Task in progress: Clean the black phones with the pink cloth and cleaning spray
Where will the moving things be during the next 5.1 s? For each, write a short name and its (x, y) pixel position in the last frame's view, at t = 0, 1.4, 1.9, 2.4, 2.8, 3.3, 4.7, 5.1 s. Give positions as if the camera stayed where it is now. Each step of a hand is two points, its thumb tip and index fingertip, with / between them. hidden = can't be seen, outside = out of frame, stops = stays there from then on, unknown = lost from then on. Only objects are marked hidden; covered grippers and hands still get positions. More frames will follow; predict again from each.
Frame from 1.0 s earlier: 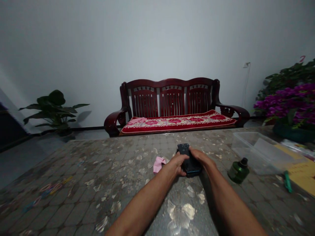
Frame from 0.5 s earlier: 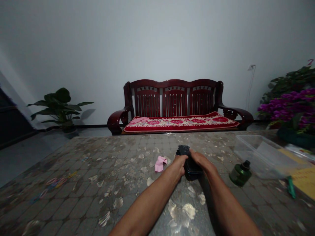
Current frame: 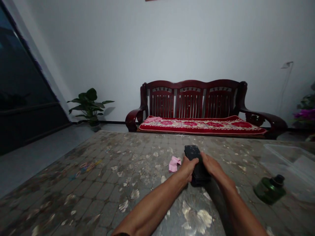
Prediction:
black phone: (196, 162) (129, 157) (130, 157) (131, 155) (133, 153) (121, 158) (125, 156) (125, 156)
stack of black phones: (198, 172) (128, 163) (128, 162) (129, 162) (131, 161) (119, 163) (126, 161) (126, 161)
pink cloth: (174, 164) (174, 164) (174, 164) (174, 164) (174, 164) (174, 164) (179, 156) (175, 154)
left hand: (200, 159)/(195, 152) (131, 156)/(133, 152) (132, 154)/(133, 149) unknown
right hand: (200, 150)/(196, 158) (181, 157)/(179, 160) (181, 157)/(178, 159) (181, 158)/(178, 159) (181, 160)/(178, 160) (182, 159)/(180, 156) (181, 156)/(180, 154) (188, 154)/(187, 147)

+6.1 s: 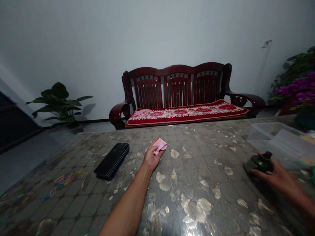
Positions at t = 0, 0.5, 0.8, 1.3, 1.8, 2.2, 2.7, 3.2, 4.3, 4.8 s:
green spray bottle: (217, 157) (186, 151) (177, 148) (176, 150) (178, 155) (177, 152) (177, 151) (173, 150) (171, 145) (168, 149)

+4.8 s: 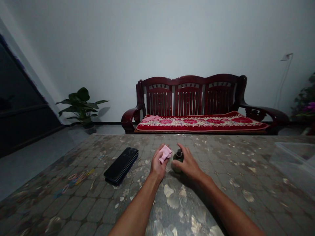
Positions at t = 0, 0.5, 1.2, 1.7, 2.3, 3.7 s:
green spray bottle: (178, 160) (177, 162) (179, 167) (181, 168) (183, 168) (185, 166)
left hand: (164, 153)/(163, 144) (164, 155)/(163, 144) (165, 154)/(165, 144) (167, 156)/(167, 143) stops
right hand: (174, 161)/(176, 145) (174, 163)/(173, 146) (180, 151)/(173, 158) (177, 150)/(177, 157) (178, 152)/(179, 156) (181, 149)/(182, 154)

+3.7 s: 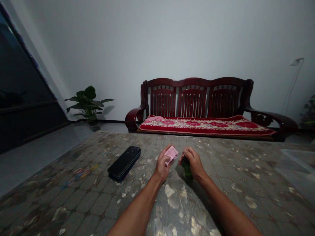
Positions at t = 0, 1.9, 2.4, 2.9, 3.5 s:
pink cloth: (171, 154) (171, 156) (172, 156) (174, 156) (185, 157)
green spray bottle: (187, 167) hidden (257, 169) stops
left hand: (171, 158)/(171, 146) (170, 156)/(170, 147) (169, 153)/(171, 148) (171, 154)/(174, 149) (180, 158)/(181, 152)

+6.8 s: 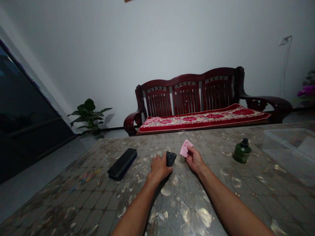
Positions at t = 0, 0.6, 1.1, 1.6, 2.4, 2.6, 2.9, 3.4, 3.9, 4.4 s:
pink cloth: hidden (186, 148) (185, 147) (176, 150) (174, 156) (174, 156) (174, 156) (173, 156) (173, 154) (171, 156)
left hand: (171, 169)/(165, 153) (177, 168)/(168, 154) (171, 186)/(172, 169) (170, 183)/(172, 177) stops

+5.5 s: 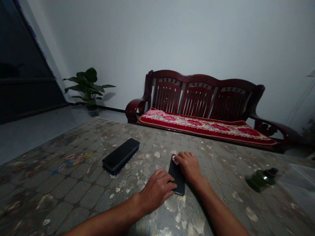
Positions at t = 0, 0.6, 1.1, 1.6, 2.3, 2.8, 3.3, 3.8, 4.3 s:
pink cloth: (176, 159) (176, 161) (179, 163) (180, 166) (181, 166) (181, 165) (181, 165) (181, 164) (180, 167)
left hand: (175, 194)/(177, 189) (174, 191)/(176, 188) (173, 191)/(176, 188) (172, 190)/(176, 189) (162, 183)/(175, 183) (162, 182)/(175, 175) (166, 181)/(173, 173) (160, 180)/(166, 184) (171, 189)/(173, 184)
right hand: (177, 160)/(174, 161) (179, 163)/(175, 163) (181, 165)/(177, 165) (184, 167)/(179, 166) (184, 167)/(179, 166) (184, 165)/(179, 165) (185, 165)/(179, 165) (184, 166)/(179, 165) (183, 167)/(179, 168)

